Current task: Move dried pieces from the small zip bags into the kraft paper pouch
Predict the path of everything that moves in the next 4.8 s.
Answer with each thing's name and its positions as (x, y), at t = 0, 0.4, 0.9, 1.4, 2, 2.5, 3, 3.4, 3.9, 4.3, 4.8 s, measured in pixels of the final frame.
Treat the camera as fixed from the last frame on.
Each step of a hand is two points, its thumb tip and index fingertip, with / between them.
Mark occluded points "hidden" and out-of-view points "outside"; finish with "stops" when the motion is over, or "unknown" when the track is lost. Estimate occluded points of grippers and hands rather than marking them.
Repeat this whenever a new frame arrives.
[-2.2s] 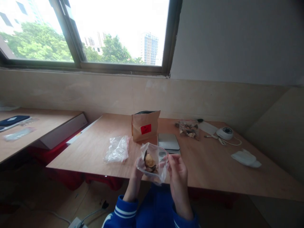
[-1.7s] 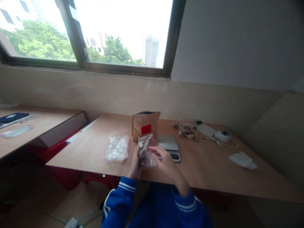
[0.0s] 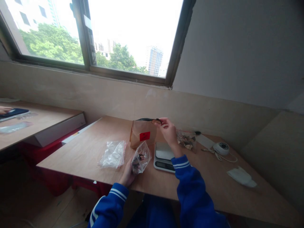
dark dried piece: (159, 121) (148, 119) hidden hidden hidden hidden hidden hidden hidden hidden hidden
dark curved dried piece: hidden hidden hidden (141, 157) (146, 125) (146, 116) (148, 119) (148, 119) (147, 121) hidden hidden
small dark dried strip: hidden hidden hidden hidden (144, 129) (148, 152) stops
right hand: (155, 123)/(158, 121) (149, 121)/(147, 119) (146, 152)/(139, 153) (138, 161)/(136, 160) (149, 126)/(148, 123) (146, 117)/(146, 115) (149, 121)/(146, 118) (149, 122)/(146, 118) (152, 121)/(148, 121) (151, 120)/(147, 119) (151, 152)/(146, 151)

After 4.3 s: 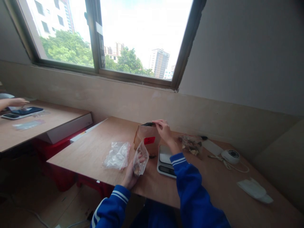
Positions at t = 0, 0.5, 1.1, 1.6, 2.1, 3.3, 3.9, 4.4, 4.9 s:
small clear zip bag: (141, 159) (140, 159) (140, 160) (141, 159) (144, 161) (147, 166) (144, 160) stops
small dark dried strip: (152, 157) (151, 157) (153, 144) (149, 122) hidden hidden hidden hidden hidden
tan dried slice: (136, 170) (137, 171) (136, 171) (136, 171) hidden hidden (157, 143) (150, 121) (150, 123)
left hand: (138, 157)/(141, 155) (139, 158)/(141, 155) (139, 158)/(141, 155) (138, 158)/(141, 156) (136, 156)/(143, 155) (140, 168)/(144, 153) (139, 165)/(140, 153) stops
right hand: (157, 123)/(153, 122) (155, 155)/(150, 154) (155, 143)/(149, 144) (154, 122)/(149, 119) (150, 155)/(146, 157) (143, 176)/(140, 170) (158, 146)/(160, 142) (153, 124)/(152, 123) (157, 123)/(153, 123)

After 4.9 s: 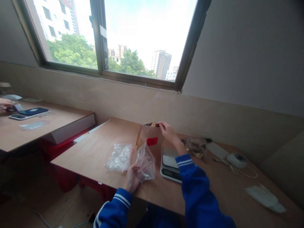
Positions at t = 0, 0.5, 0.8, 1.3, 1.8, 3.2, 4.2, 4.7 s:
small clear zip bag: (145, 163) (145, 163) (144, 162) (144, 163) (151, 166) (121, 154) (123, 157) (123, 157)
small clear zip bag with dried pieces: (196, 150) (196, 150) (196, 150) (196, 150) (196, 150) (196, 148) (166, 175) (159, 181)
left hand: (141, 166)/(142, 156) (141, 166)/(142, 155) (141, 166)/(142, 155) (140, 166)/(141, 155) (144, 164)/(146, 154) (115, 151)/(112, 148) (154, 174)/(154, 179) (154, 178)/(151, 184)
right hand: (160, 124)/(156, 124) (157, 122)/(154, 124) (157, 120)/(154, 120) (159, 122)/(154, 124) (152, 162)/(155, 157) (195, 156)/(195, 150) (170, 172)/(165, 175) (165, 173)/(165, 171)

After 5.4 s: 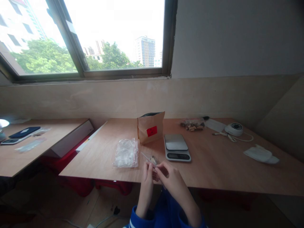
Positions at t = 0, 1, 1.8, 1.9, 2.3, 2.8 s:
small clear zip bag with dried pieces: (153, 166) (155, 171) (171, 163) (172, 164) (169, 162) (157, 149)
left hand: (154, 162)/(154, 168) (159, 166)/(158, 175) (160, 170)/(159, 182) (159, 168)/(161, 182) (154, 162)/(161, 160) (150, 148)/(158, 145)
right hand: (155, 167)/(156, 172) (159, 171)/(158, 177) (186, 156)/(187, 158) (189, 156)/(189, 158) (182, 155)/(181, 158) (167, 149)/(162, 147)

